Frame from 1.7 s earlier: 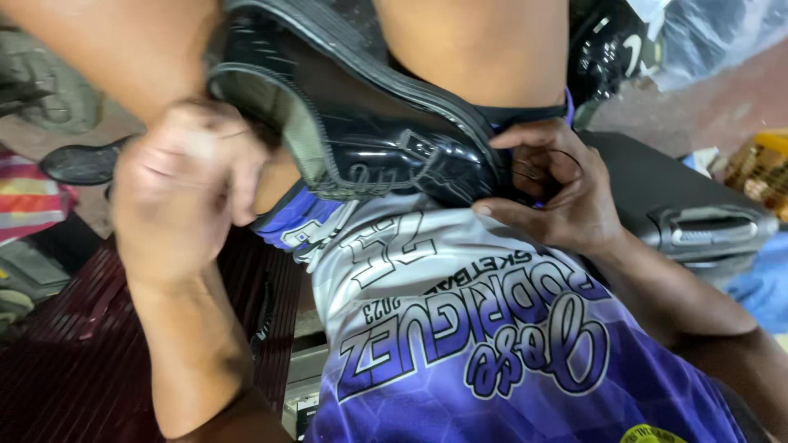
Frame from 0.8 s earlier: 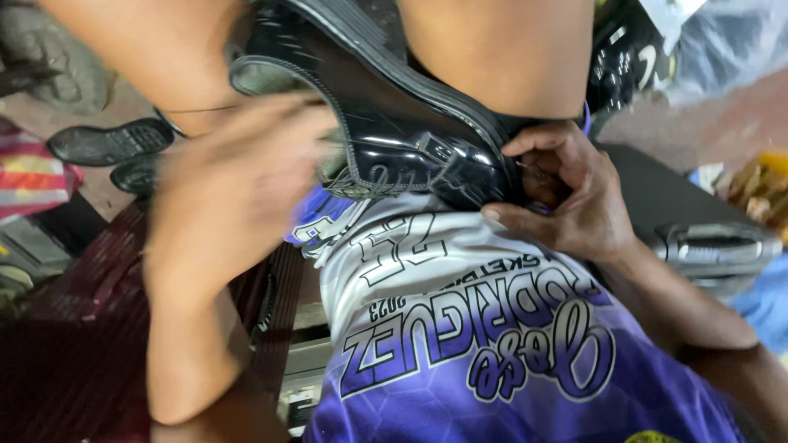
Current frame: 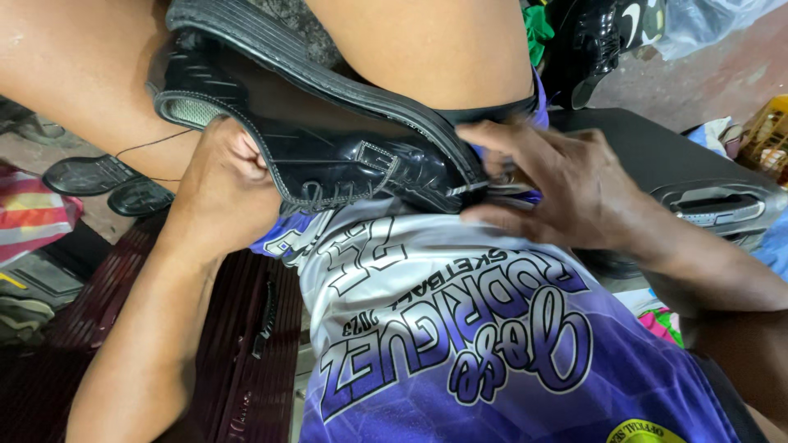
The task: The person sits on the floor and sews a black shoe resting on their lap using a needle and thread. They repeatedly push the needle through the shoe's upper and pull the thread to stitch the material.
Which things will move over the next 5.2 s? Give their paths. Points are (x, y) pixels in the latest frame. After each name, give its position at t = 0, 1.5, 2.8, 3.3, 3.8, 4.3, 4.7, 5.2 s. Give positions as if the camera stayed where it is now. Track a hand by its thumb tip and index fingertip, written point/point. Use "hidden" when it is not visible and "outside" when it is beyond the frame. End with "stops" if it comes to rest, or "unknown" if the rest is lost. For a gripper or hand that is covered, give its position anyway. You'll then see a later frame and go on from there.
black leather shoe: (320, 117) (321, 130) (284, 91) (292, 83) (285, 82) (272, 87) (338, 135) (384, 107)
stitching awl needle: (505, 170) hidden (460, 165) (474, 165) (464, 177) (446, 188) (482, 180) (512, 150)
black sewing thread: (148, 143) (161, 160) (169, 137) (169, 137) (169, 137) (169, 137) (180, 143) (191, 149)
left hand: (313, 176)/(333, 159) (276, 195)/(227, 142) (419, 201)/(427, 128) (423, 209)/(440, 130) (418, 211)/(433, 131) (407, 212)/(427, 139) (318, 172)/(236, 77) (63, 180)/(17, 186)
right hand: (476, 227)/(478, 137) (648, 69)/(605, 67) (500, 220)/(465, 165) (530, 175)/(481, 159) (512, 188)/(481, 174) (480, 195)/(470, 187) (496, 185)/(503, 172) (531, 158)/(534, 146)

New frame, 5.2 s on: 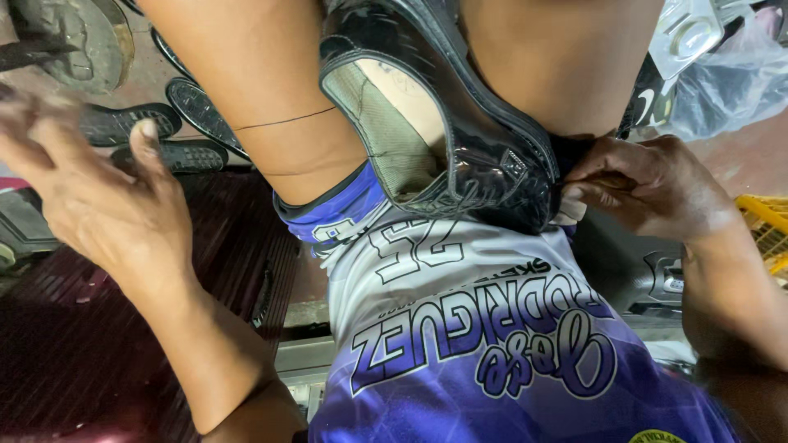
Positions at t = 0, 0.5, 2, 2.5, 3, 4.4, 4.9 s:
black leather shoe: (453, 123) (449, 123) (403, 137) (407, 137) (407, 139) (402, 141) (483, 138)
stitching awl needle: (561, 185) (562, 185) (540, 204) (529, 207) (519, 212) hidden hidden
black sewing thread: (283, 121) (297, 121) hidden hidden hidden (584, 200) (586, 202)
left hand: (171, 121)/(129, 117) (313, 193)/(300, 187) (421, 190)/(427, 180) (444, 190)/(451, 180) (448, 190)/(455, 185) (412, 189)/(426, 169) (443, 166)/(431, 155)
right hand: (576, 195)/(583, 185) (574, 196)/(580, 184) (549, 219)/(565, 204) (537, 223)/(548, 208) (527, 228)/(541, 212) (582, 216)/(653, 194) (604, 214)/(684, 207)

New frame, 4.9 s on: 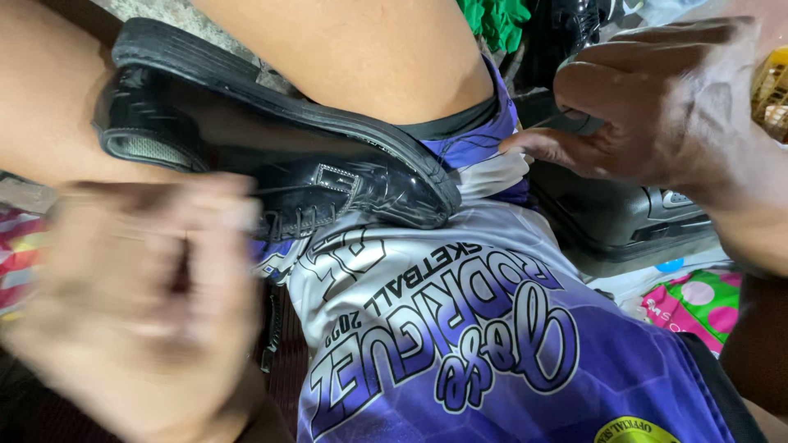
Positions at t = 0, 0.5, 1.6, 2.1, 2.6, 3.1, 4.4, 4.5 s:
black leather shoe: (277, 141) (259, 139) (255, 145) (260, 149) (245, 154) (249, 157) (281, 127) (279, 128)
stitching awl needle: hidden (534, 125) (520, 154) (488, 176) (461, 188) (437, 200) (457, 163) (453, 164)
black sewing thread: (486, 154) (479, 144) (191, 234) (185, 234) (161, 243) (174, 235) (109, 173) (117, 170)
left hand: (230, 196)/(210, 188) (443, 156)/(426, 144) (408, 177)/(423, 130) (449, 237)/(460, 100) (452, 225)/(395, 54) (433, 223)/(407, 87) outside outside
right hand: (520, 158)/(610, 119) (507, 162)/(591, 128) (477, 224)/(461, 162) (486, 197)/(490, 178) unknown

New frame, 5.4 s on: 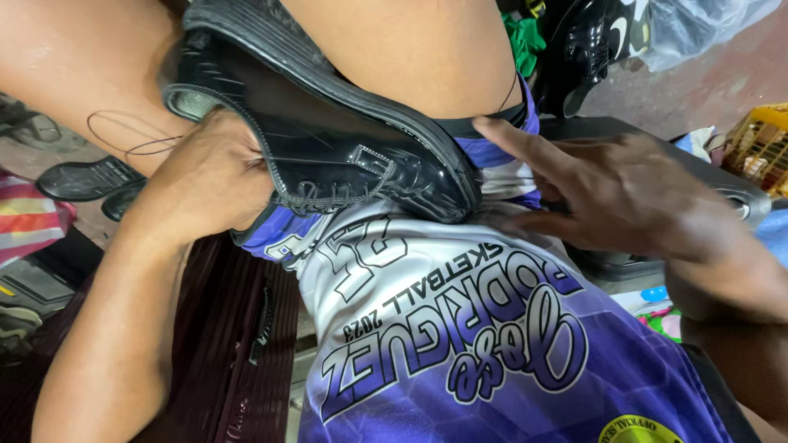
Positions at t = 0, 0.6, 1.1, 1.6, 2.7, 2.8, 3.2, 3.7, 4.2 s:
black leather shoe: (323, 123) (319, 129) (314, 118) (325, 110) (282, 79) (280, 79) (280, 75) (283, 80) (315, 122)
stitching awl needle: (495, 178) (499, 189) hidden hidden (467, 157) (465, 156) (458, 151) (462, 160) (465, 173)
black sewing thread: (135, 141) (153, 169) (147, 158) hidden (177, 129) stops
left hand: (293, 165)/(297, 155) (274, 179)/(282, 163) (293, 168)/(291, 176) (260, 185)/(239, 165) (426, 206)/(428, 117) (423, 205)/(425, 121) (421, 207)/(427, 125) (418, 211)/(429, 127) (346, 190)/(293, 140)
right hand: (505, 236)/(481, 120) (504, 180)/(516, 177) (436, 164)/(478, 180) (496, 118)/(514, 133) (518, 189)/(487, 159) (518, 187)/(490, 162) (506, 185)/(477, 159) (510, 169)/(476, 155) (517, 188)/(481, 169)

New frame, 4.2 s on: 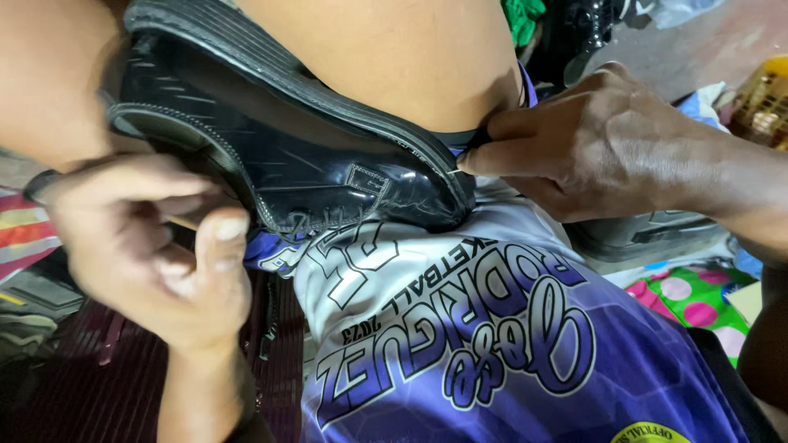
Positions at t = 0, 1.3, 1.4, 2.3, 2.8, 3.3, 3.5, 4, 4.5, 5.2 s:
black leather shoe: (295, 133) (291, 150) (289, 151) (366, 120) (354, 113) (324, 134) (330, 125) (330, 138) (326, 138) (321, 142)
stitching awl needle: (456, 171) (443, 197) (447, 193) (489, 159) (491, 155) (480, 168) (479, 169) (477, 177) (473, 180) (470, 185)
black sewing thread: (151, 173) (151, 173) (151, 173) (216, 216) (205, 263) (140, 210) (156, 203) (189, 188) (185, 189) (188, 179)
left hand: (332, 212)/(272, 166) (337, 262)/(357, 221) (349, 270)/(368, 200) (72, 230)/(35, 240) (176, 273)/(180, 269) (298, 178)/(288, 183) (306, 174)/(313, 173) (366, 179)/(383, 152) (385, 183)/(387, 158) (373, 184)/(372, 174)
right hand: (511, 182)/(472, 167) (487, 205)/(469, 189) (479, 203)/(462, 187) (505, 164)/(511, 152) (513, 166)/(510, 149) (497, 182)/(512, 158) (497, 185)/(511, 160) (490, 196)/(502, 171) (486, 196)/(493, 171) (481, 197)/(487, 176)

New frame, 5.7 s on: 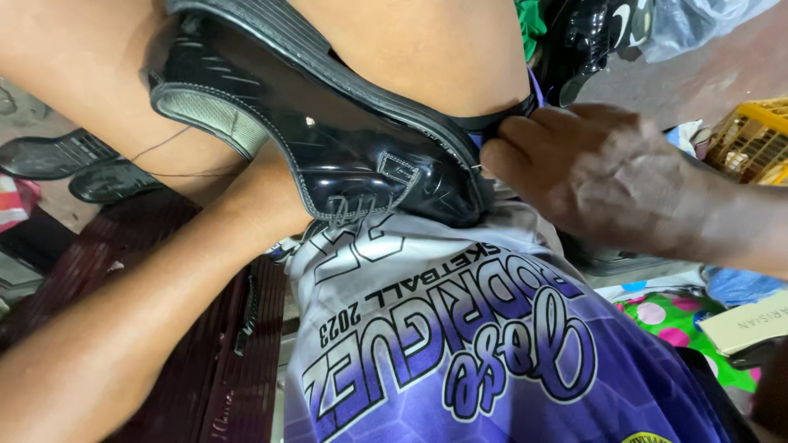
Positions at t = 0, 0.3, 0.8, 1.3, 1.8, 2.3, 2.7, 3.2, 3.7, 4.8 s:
black leather shoe: (323, 123) (317, 124) (305, 122) (321, 105) (328, 113) (288, 122) (271, 128) (283, 112) (307, 110) (309, 104)
stitching awl needle: (478, 166) (500, 157) (541, 146) (582, 134) (535, 192) (550, 172) (528, 181) (507, 191) (540, 173) (502, 161)
black sewing thread: (160, 145) (162, 149) (160, 153) (503, 148) (204, 167) (160, 174) (138, 187) (137, 180) (521, 72) (105, 118)
left hand: (380, 171)/(384, 154) (373, 175)/(378, 150) (289, 187)/(299, 155) (466, 203)/(448, 158) (482, 152)/(485, 135) (484, 216)/(545, 68) (483, 229)/(476, 22) (502, 219)/(502, 3) (199, 164)/(175, 134) outside
right hand: (502, 162)/(527, 159) (499, 166)/(560, 136) (535, 156)/(637, 122) (541, 180)/(648, 141) (512, 228)/(533, 151) (542, 187)/(541, 176) (617, 92)/(619, 79) (528, 183)/(521, 149) (520, 209)/(528, 122) (442, 208)/(455, 131)

